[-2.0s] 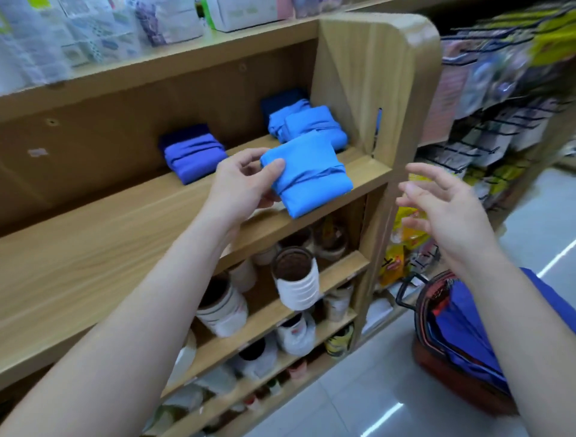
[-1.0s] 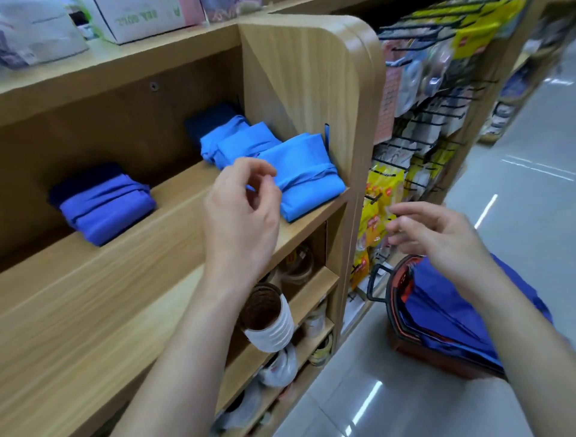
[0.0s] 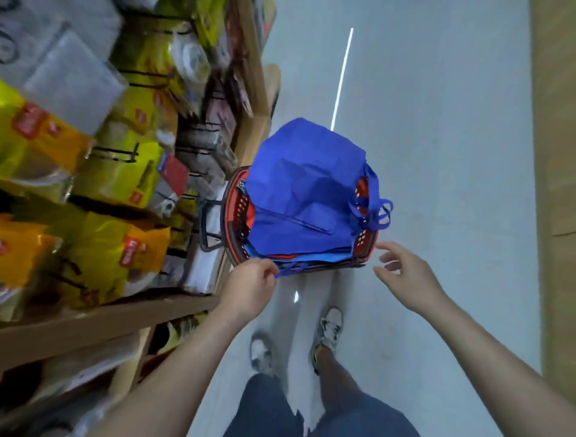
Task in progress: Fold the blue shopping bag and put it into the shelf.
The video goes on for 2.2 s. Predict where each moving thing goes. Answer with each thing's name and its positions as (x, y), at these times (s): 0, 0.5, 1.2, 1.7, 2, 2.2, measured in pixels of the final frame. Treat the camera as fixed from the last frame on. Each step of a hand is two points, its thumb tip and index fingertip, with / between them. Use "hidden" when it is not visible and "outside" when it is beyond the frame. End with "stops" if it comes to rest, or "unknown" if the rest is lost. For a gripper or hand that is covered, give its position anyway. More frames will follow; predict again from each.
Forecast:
light blue shopping bag: (315, 258) (278, 254) (328, 200) (285, 171) (353, 144) (345, 192)
left hand: (268, 273)/(276, 270) (319, 259)/(324, 249) (287, 188)/(296, 187) (168, 144)/(172, 132) (283, 183)/(232, 92) (240, 191)/(229, 193)
right hand: (376, 271)/(372, 250) (345, 254)/(348, 243) (368, 224)/(372, 217) (442, 118)/(439, 124) (335, 39)/(340, 43) (226, 33)/(235, 26)

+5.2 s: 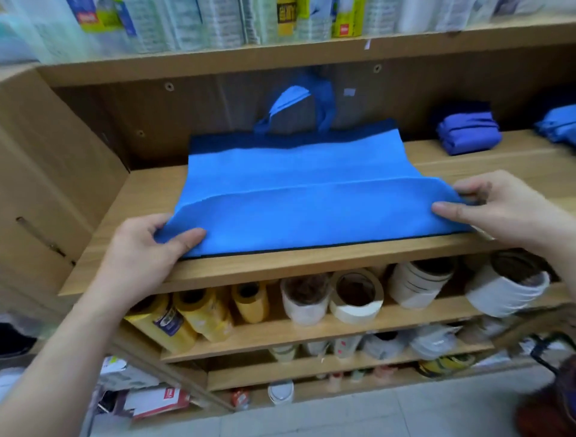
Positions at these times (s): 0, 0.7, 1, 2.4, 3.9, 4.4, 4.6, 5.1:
light blue shopping bag: (306, 194) (305, 195) (307, 199) (304, 210) (294, 212) (320, 185) (328, 218) (306, 224)
left hand: (203, 227)/(198, 225) (219, 286)/(228, 223) (186, 251)/(188, 237) (164, 239)/(175, 230) (217, 190)/(201, 157) (301, 224)/(290, 186) (305, 242)/(297, 202) (297, 252)/(297, 220)
right hand: (426, 205)/(424, 208) (406, 270)/(379, 208) (452, 220)/(428, 213) (435, 227)/(421, 208) (281, 253)/(311, 261) (323, 205)/(335, 180) (331, 183)/(373, 149) (300, 185)/(316, 167)

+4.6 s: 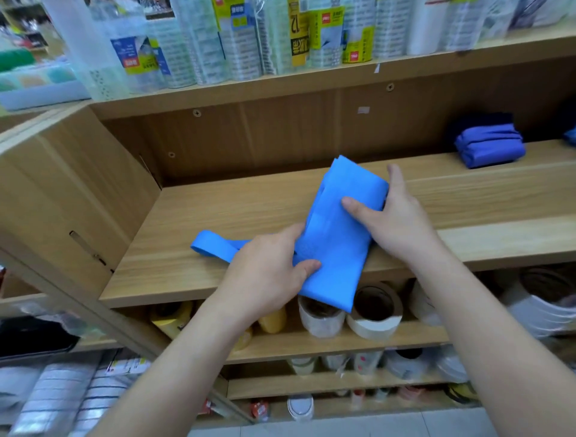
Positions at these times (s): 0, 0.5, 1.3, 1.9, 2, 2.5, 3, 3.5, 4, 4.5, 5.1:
light blue shopping bag: (340, 232) (319, 239) (320, 214) (323, 221) (324, 223) (359, 221) (362, 224) (380, 216) (346, 212) (364, 259) (408, 261)
left hand: (317, 256)/(310, 217) (309, 266)/(309, 235) (308, 221)/(297, 208) (313, 230)/(301, 211) (310, 231)/(297, 214) (271, 256)/(272, 243) (315, 279)/(298, 225) (262, 258)/(257, 263) (231, 144)/(280, 133) (245, 208)/(261, 174) (266, 172)/(256, 186)
right hand: (343, 199)/(385, 165) (313, 201)/(329, 184) (331, 183)/(316, 187) (339, 186)/(321, 181) (328, 185)/(311, 176) (347, 224)/(363, 207) (350, 226)/(357, 203) (368, 216)/(378, 196) (359, 213)/(288, 170) (313, 232)/(322, 241) (365, 226)/(345, 240)

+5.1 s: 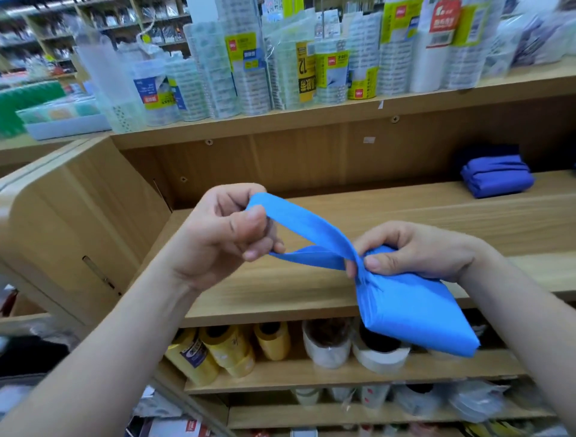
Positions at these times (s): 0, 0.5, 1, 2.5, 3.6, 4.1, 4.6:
light blue shopping bag: (409, 305) (366, 270) (376, 288) (375, 222) (381, 243) (381, 260) (439, 304)
left hand: (270, 214)/(261, 225) (252, 149)/(318, 151) (289, 246)/(265, 194) (351, 248)/(340, 245) (278, 183)/(301, 177) (322, 203)/(342, 164) (348, 230)/(355, 204)
right hand: (368, 265)/(348, 276) (336, 254)/(289, 212) (340, 248)/(330, 240) (364, 214)/(392, 196) (370, 230)/(387, 215) (339, 230)/(346, 232) (362, 260)/(358, 285)

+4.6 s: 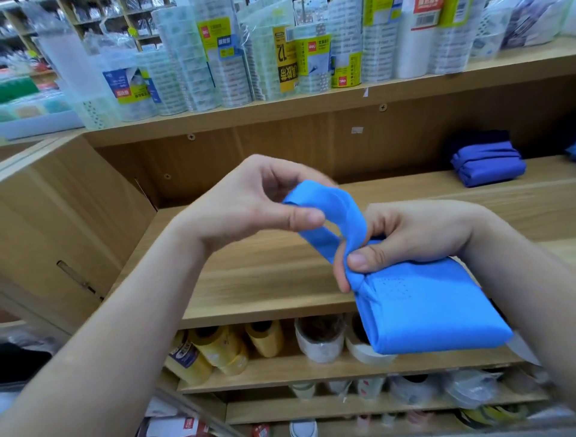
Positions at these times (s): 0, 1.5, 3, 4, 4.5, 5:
light blue shopping bag: (423, 302) (357, 219) (400, 222) outside (571, 140) (572, 148)
left hand: (327, 227)/(336, 199) (339, 237)/(330, 203) (373, 226)/(377, 208) outside/(566, 137) (552, 124)/(537, 134) (551, 170)/(566, 140)
right hand: (343, 258)/(340, 283) (349, 220)/(362, 189) (434, 194)/(415, 185) outside outside outside

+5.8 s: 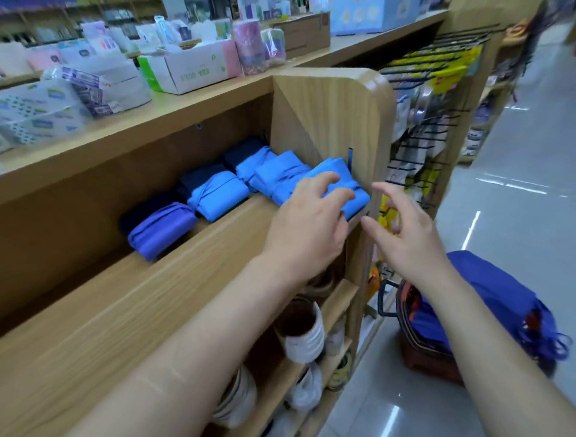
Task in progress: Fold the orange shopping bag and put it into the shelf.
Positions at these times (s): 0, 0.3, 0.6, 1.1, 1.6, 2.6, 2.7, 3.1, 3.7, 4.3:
dark blue shopping bag: (495, 302) (495, 302) (495, 302) (495, 302) (495, 302) (481, 295) (480, 294) (482, 293) (489, 275) hidden
orange shopping bag: hidden hidden hidden (417, 308) (417, 308) (440, 337) (440, 339) (445, 336) (459, 312) (515, 249)
left hand: (338, 214)/(346, 195) (453, 248)/(455, 245) (501, 285)/(504, 284) (484, 308)/(486, 312) (473, 349)/(464, 350) (447, 345)/(442, 342) (448, 344)/(429, 338) (440, 326)/(432, 319) (451, 296)/(462, 297) (465, 286)/(455, 278)
right hand: (364, 218)/(371, 185) (464, 272)/(452, 259) outside/(575, 296) outside (510, 365)/(507, 346) (518, 344)/(515, 347) (522, 346)/(516, 344) (527, 352)/(514, 343) (482, 330)/(471, 312) (552, 241)/(550, 241)

